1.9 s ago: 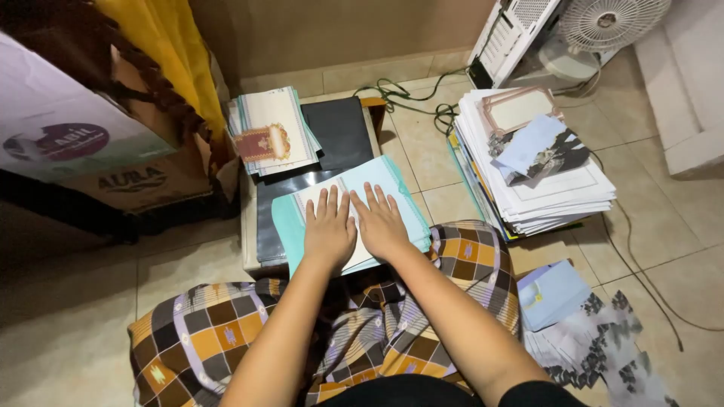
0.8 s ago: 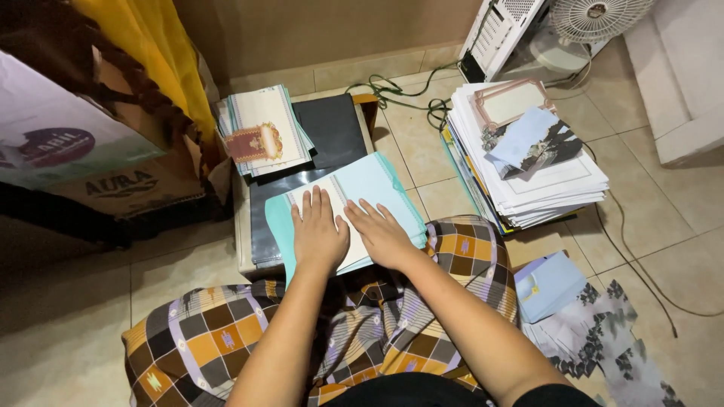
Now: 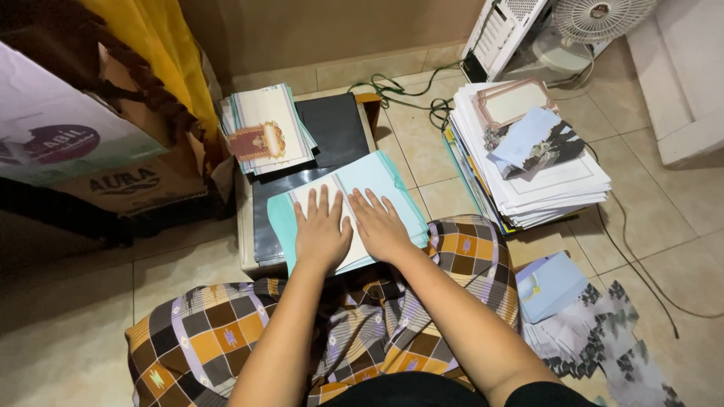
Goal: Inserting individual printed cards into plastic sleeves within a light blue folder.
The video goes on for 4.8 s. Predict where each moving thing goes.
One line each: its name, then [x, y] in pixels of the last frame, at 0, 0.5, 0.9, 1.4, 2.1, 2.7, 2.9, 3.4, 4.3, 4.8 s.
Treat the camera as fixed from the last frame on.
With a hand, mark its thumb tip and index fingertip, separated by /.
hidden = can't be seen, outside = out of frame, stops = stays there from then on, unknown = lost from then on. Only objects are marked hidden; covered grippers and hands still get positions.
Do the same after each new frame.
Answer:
cream and teal card with maroon ornament: [324, 227] [325, 225] [324, 226] [325, 226] [326, 227] [324, 226] [322, 220] [321, 226] [338, 241] [319, 211]
left hand: [347, 221]/[337, 195] [345, 199]/[337, 177] [345, 212]/[337, 190] [351, 226]/[341, 202] [350, 232]/[343, 208] [345, 214]/[339, 191] [345, 226]/[341, 201] [342, 225]/[337, 200] [337, 216]/[336, 204] [296, 211]/[273, 188]
right hand: [359, 219]/[350, 197] [361, 226]/[353, 204] [353, 209]/[348, 188] [355, 210]/[348, 189] [355, 204]/[345, 184] [361, 216]/[350, 197] [345, 183]/[333, 168] [363, 229]/[350, 215] [357, 214]/[353, 204] [363, 212]/[357, 192]

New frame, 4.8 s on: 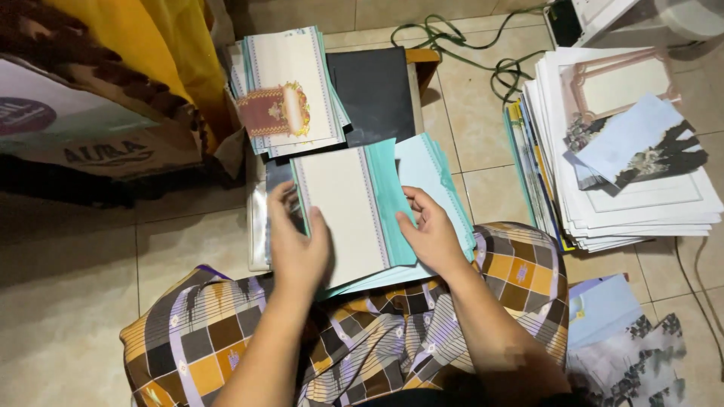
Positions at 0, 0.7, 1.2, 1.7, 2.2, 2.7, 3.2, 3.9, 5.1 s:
cream and teal card with maroon ornament: [345, 213] [346, 224] [342, 228] [345, 231] [346, 227] [342, 229] [339, 228] [344, 226] [350, 227]
left hand: [317, 212]/[290, 181] [354, 207]/[347, 181] [366, 217]/[361, 183] [361, 217]/[356, 184] [360, 219]/[354, 186] [361, 220]/[354, 186] [360, 189]/[351, 159] [367, 192]/[360, 161] [370, 210]/[366, 176]
right hand: [399, 216]/[394, 190] [396, 208]/[381, 186] [391, 235]/[366, 225] [393, 239]/[371, 207] [380, 211]/[364, 178] [386, 230]/[374, 195] [383, 246]/[374, 212] [389, 248]/[381, 216] [385, 223]/[376, 191]

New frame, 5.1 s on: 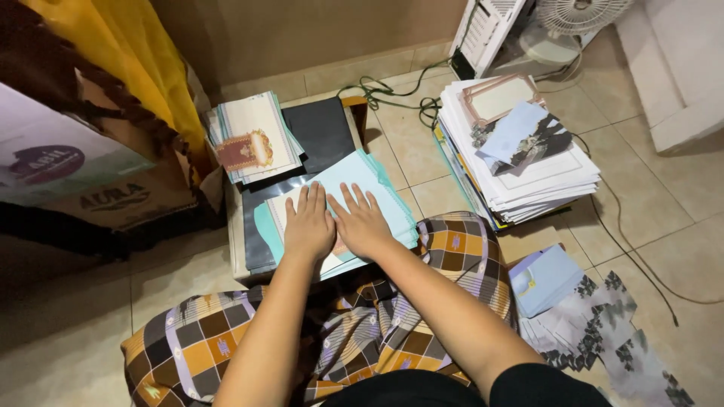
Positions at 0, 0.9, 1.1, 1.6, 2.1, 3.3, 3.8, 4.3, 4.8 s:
cream and teal card with maroon ornament: [312, 230] [311, 232] [310, 229] [312, 232] [309, 229] [305, 227] [306, 224] [309, 221] [298, 222]
left hand: [327, 214]/[321, 190] [326, 209]/[318, 186] [332, 223]/[326, 199] [329, 215]/[322, 191] [324, 211]/[319, 187] [312, 229]/[312, 205] [306, 221]/[317, 216] [315, 215]/[326, 198] [315, 219]/[320, 213]
right hand: [338, 218]/[328, 197] [343, 235]/[334, 214] [343, 230]/[334, 208] [348, 244]/[339, 222] [343, 236]/[335, 216] [340, 238]/[338, 216] [328, 253]/[334, 211] [349, 238]/[342, 213] [334, 227]/[324, 227]

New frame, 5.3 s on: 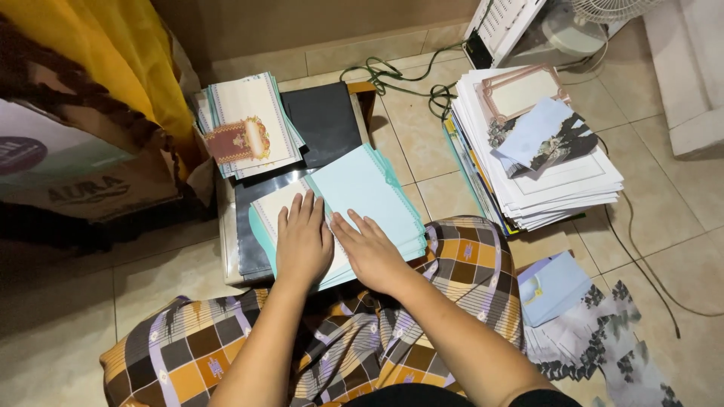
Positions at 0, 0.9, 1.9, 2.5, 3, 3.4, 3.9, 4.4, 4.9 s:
left hand: [325, 224]/[321, 199] [326, 227]/[319, 200] [314, 223]/[307, 194] [309, 220]/[303, 195] [322, 201]/[317, 179] [319, 209]/[316, 186] [327, 222]/[319, 195] [330, 223]/[321, 196] [341, 246]/[335, 239]
right hand: [346, 246]/[331, 223] [351, 240]/[327, 216] [342, 236]/[322, 213] [322, 210]/[302, 188] [356, 258]/[335, 232] [336, 227]/[320, 202] [340, 218]/[324, 195] [350, 242]/[338, 217] [357, 209]/[343, 212]

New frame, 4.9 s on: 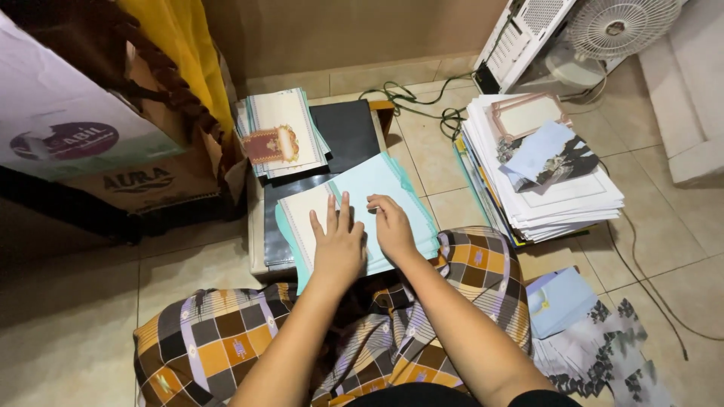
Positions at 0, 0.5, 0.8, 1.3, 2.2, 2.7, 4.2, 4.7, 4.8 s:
cream and teal card with maroon ornament: [320, 230] [317, 240] [342, 193] [286, 129] stops
left hand: [363, 241]/[357, 235] [341, 283]/[349, 242] [311, 226]/[320, 189] [272, 203]/[261, 178] [330, 213]/[317, 189] [309, 200]/[260, 179] [314, 208]/[304, 203] [371, 233]/[371, 210] [382, 242]/[384, 222]
right hand: [380, 208]/[367, 209] [374, 208]/[365, 209] [367, 206]/[361, 194] [314, 144]/[313, 125] [431, 207]/[424, 204] [431, 217]/[429, 205] [427, 221]/[428, 205] [418, 221]/[418, 211] [418, 219]/[417, 214]

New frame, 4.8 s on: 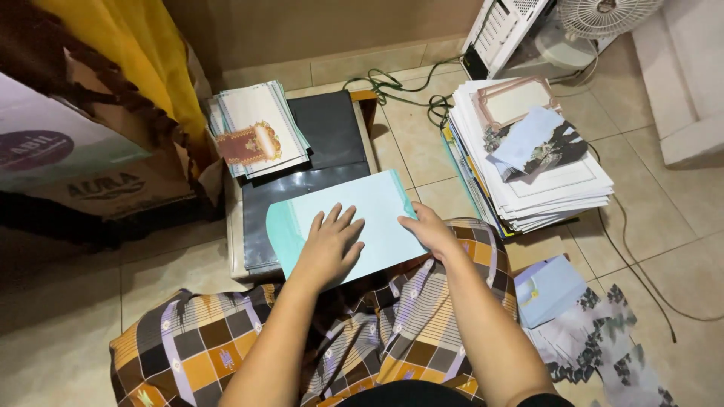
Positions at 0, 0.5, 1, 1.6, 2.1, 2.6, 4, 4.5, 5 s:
light blue and cream card with teal flap: hidden [349, 224] [338, 230] [320, 237] stops
left hand: [361, 245]/[363, 223] [361, 242]/[358, 217] [314, 210]/[319, 198] [345, 225]/[342, 203] [345, 227]/[339, 201] [345, 224]/[336, 198] [347, 226]/[342, 200] stops
right hand: [400, 217]/[399, 211] [406, 217]/[412, 201] [359, 251]/[352, 228] [366, 240]/[350, 218] [360, 233]/[347, 209] [363, 235]/[350, 212] [360, 225]/[348, 202] [366, 235]/[354, 213] [360, 231]/[352, 206]

